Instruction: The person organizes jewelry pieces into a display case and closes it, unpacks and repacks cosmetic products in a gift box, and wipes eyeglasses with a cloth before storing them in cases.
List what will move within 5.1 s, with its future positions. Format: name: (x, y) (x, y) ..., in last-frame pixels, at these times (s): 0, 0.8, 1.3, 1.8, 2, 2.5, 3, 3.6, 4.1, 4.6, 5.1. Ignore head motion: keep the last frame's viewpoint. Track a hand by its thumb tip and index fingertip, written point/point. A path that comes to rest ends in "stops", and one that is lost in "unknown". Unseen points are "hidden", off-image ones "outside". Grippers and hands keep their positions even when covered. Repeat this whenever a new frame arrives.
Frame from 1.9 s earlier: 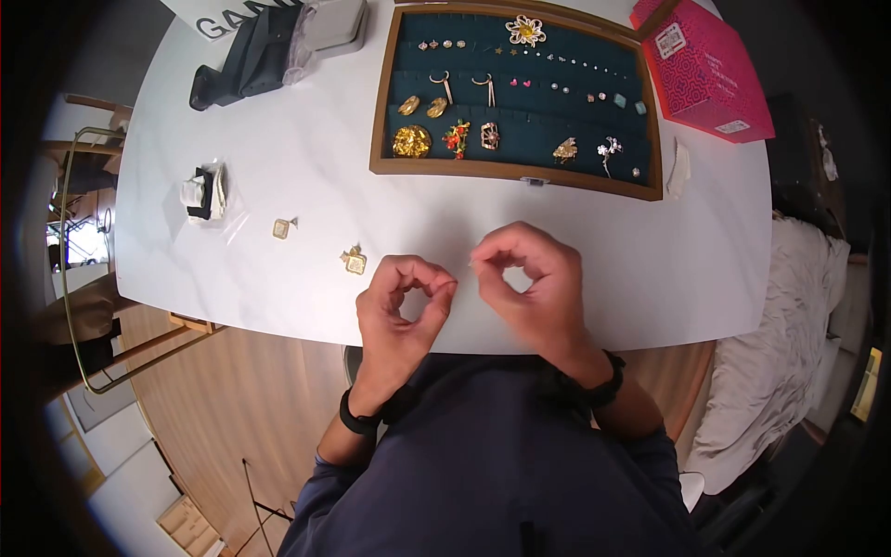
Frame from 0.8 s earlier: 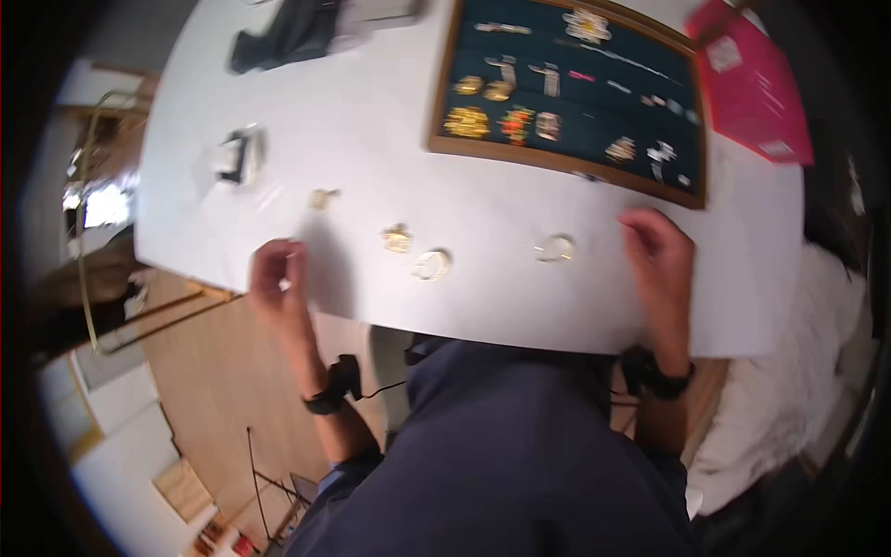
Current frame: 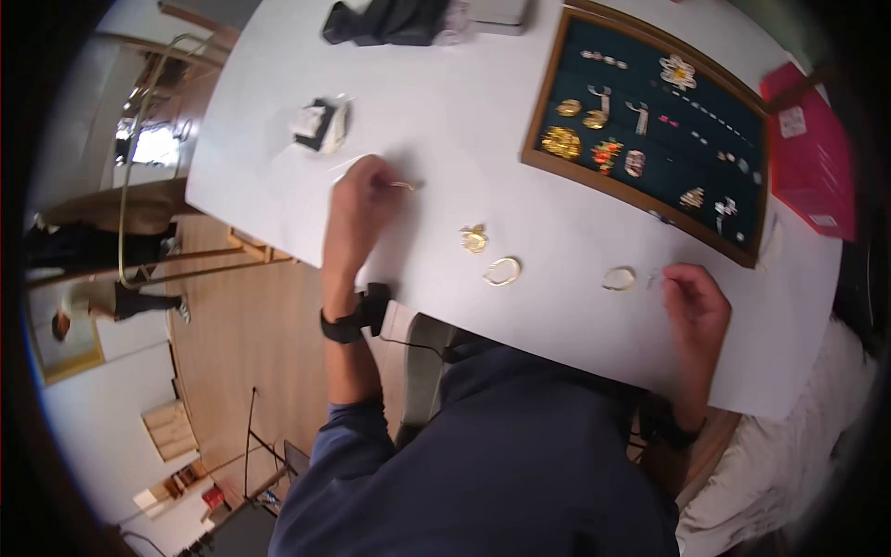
square gold pendant earring: (402, 185) (602, 340) (663, 323) (689, 312) (690, 312) (690, 310) (683, 307) hidden hidden hidden (683, 310)
gold oval hoop earring: (503, 272) (503, 272) (503, 272) (546, 279) (564, 288) (568, 279) (572, 276) (639, 300) (653, 299) (653, 296) (687, 153)
left hand: (391, 191)/(388, 180) (590, 343)/(587, 332) (515, 292)/(513, 264) (548, 291)/(558, 274) (565, 300)/(580, 280) (562, 299)/(582, 275) (580, 298)/(583, 268) (640, 326)/(646, 297) (642, 384)/(670, 323) outside/(749, 554) (580, 532)/(623, 470)
right hand: (667, 282)/(664, 275) (616, 326)/(611, 313) (670, 319)/(675, 304) (684, 307)/(687, 297) (687, 306)/(690, 297) (686, 306)/(692, 296) (687, 313)/(694, 299) (646, 311)/(645, 292) (648, 310)/(649, 290) (665, 310)/(666, 281) (707, 162)/(696, 137)

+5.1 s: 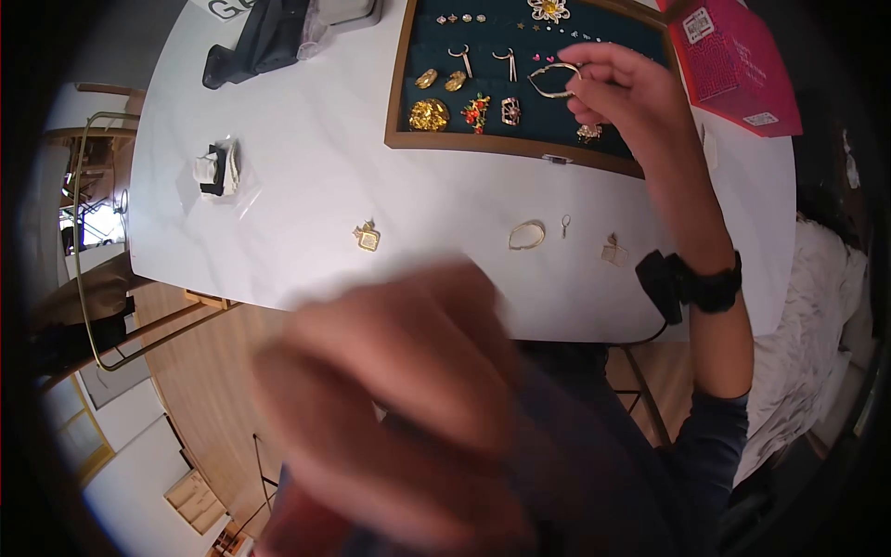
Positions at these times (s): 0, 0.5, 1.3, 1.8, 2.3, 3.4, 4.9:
gold oval hoop earring: (554, 81) (505, 72) (511, 86) stops
left hand: (310, 546)/(438, 483) (376, 53)/(373, 52) (341, 82)/(339, 85) (352, 106)/(343, 103) (332, 176)/(323, 170) (475, 41)/(475, 36) (487, 57)/(496, 46)
right hand: (580, 83)/(564, 62) (509, 77)/(503, 59) (538, 83)/(525, 68) (563, 74)/(548, 59) (616, 134)/(600, 118) (688, 269)/(689, 259) (691, 282)/(690, 276)

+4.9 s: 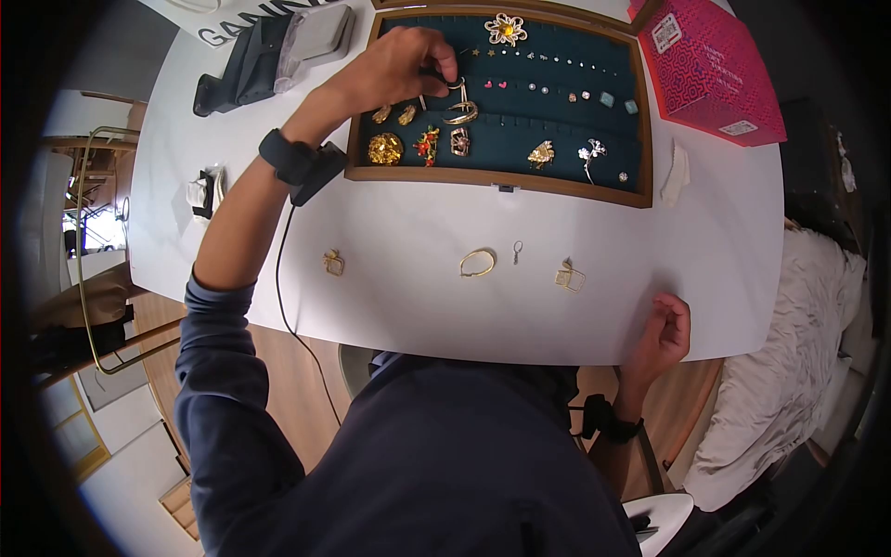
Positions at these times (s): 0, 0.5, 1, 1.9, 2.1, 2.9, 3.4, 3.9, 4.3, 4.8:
gold oval hoop earring: (477, 263) (477, 263) (477, 263) (477, 263) (477, 263) (477, 263) (477, 263) (477, 263) (490, 263) (502, 118)
ring earring with dangling bars: (461, 89) (464, 86) (379, 24) (281, 228) stops
left hand: (441, 86)/(449, 75) (444, 76)/(447, 70) (354, 36)/(356, 42) (273, 243)/(268, 244) (277, 246)/(270, 245) (298, 280)/(289, 273) (369, 264)/(360, 249) (420, 275)/(416, 262) (473, 275)/(476, 265) (463, 128)/(468, 107)
right hand: (659, 303)/(658, 297) (659, 304)/(658, 296) (617, 218)/(605, 196) (488, 119)/(479, 109) (492, 113)/(475, 98) (492, 111)/(466, 89) (591, 293)/(593, 261) (535, 274)/(531, 256) (541, 271)/(532, 249) (523, 113)/(510, 102)

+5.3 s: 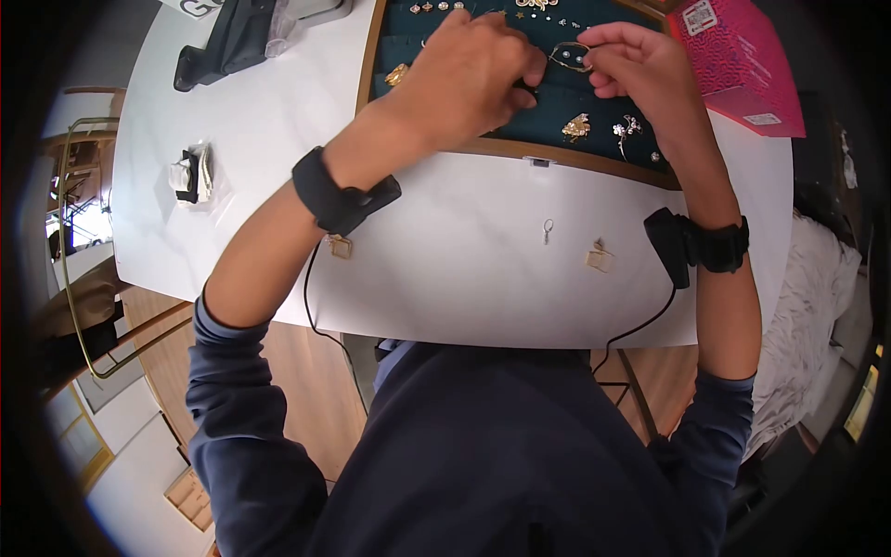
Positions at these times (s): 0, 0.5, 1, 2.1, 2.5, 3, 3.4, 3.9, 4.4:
gold oval hoop earring: (571, 57) (594, 73) (533, 81) (529, 80) (528, 79) (530, 77) (534, 74) (534, 77) (535, 86)
left hand: (522, 90)/(529, 77) (524, 49)/(523, 44) (468, 40)/(459, 38) (488, 79)/(484, 70) (479, 94)/(480, 88) (480, 100)/(483, 95) (503, 101)/(500, 92) (498, 98)/(499, 95) (445, 39)/(439, 34)
right hand: (591, 52)/(578, 41) (613, 75)/(603, 59) (542, 77)/(539, 68) (534, 69)/(532, 63) (534, 68)/(532, 63) (529, 63)/(530, 60) (535, 63)/(533, 60) (536, 65)/(531, 62) (546, 85)/(548, 83)

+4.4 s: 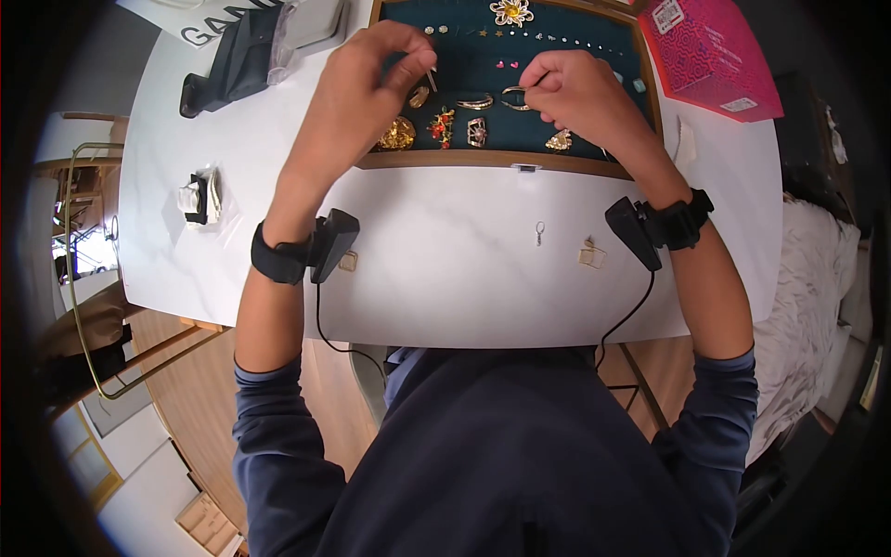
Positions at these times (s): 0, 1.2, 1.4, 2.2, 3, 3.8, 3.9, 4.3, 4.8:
gold oval hoop earring: (518, 99) (519, 103) (519, 103) (524, 103) (521, 64) (520, 99) stops
tiny silver stud earring: hidden (487, 211) (489, 226) (482, 246) stops
left hand: (433, 61)/(427, 58) (477, 223)/(473, 219) (482, 235)/(479, 231) (479, 103)/(474, 94) (476, 109)/(472, 100) (463, 101)/(472, 94) (462, 99)/(471, 92) (445, 78)/(461, 67) (464, 96)/(469, 90)
right hand: (528, 96)/(530, 95) (496, 231)/(486, 198) (491, 240)/(493, 219) (566, 117)/(555, 98) (532, 68)/(525, 53) (535, 85)/(530, 90) (536, 87)/(530, 92) (545, 94)/(532, 81) (530, 108)/(531, 98)

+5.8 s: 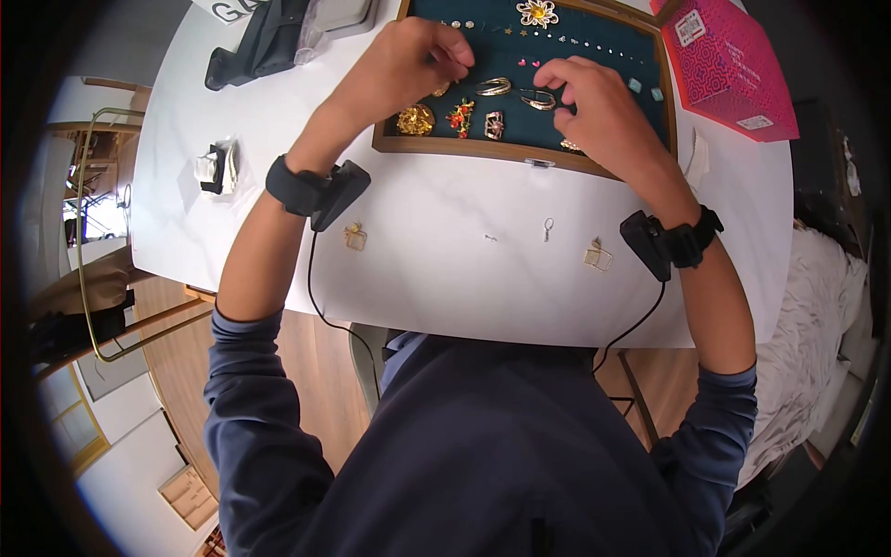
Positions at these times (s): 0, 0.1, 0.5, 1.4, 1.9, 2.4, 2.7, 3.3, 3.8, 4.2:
gold oval hoop earring: (493, 88) (493, 88) (501, 90) (500, 71) (501, 89) (505, 91) stops
left hand: (460, 69)/(464, 64) (473, 78)/(474, 71) (484, 88)/(491, 81) (488, 67)/(485, 72) (473, 72)/(484, 67) (481, 74)/(491, 63) (494, 87)/(497, 81) (496, 97)/(489, 90) (483, 82)/(487, 73) (381, 63)/(386, 50)
right hand: (562, 107)/(549, 85) (569, 100)/(553, 78) (607, 124)/(597, 101) (511, 76)/(505, 64) (521, 87)/(518, 80) (524, 94)/(505, 78) (585, 80)/(567, 55) (551, 105)/(546, 92) (594, 98)/(577, 79) (667, 190)/(664, 173)

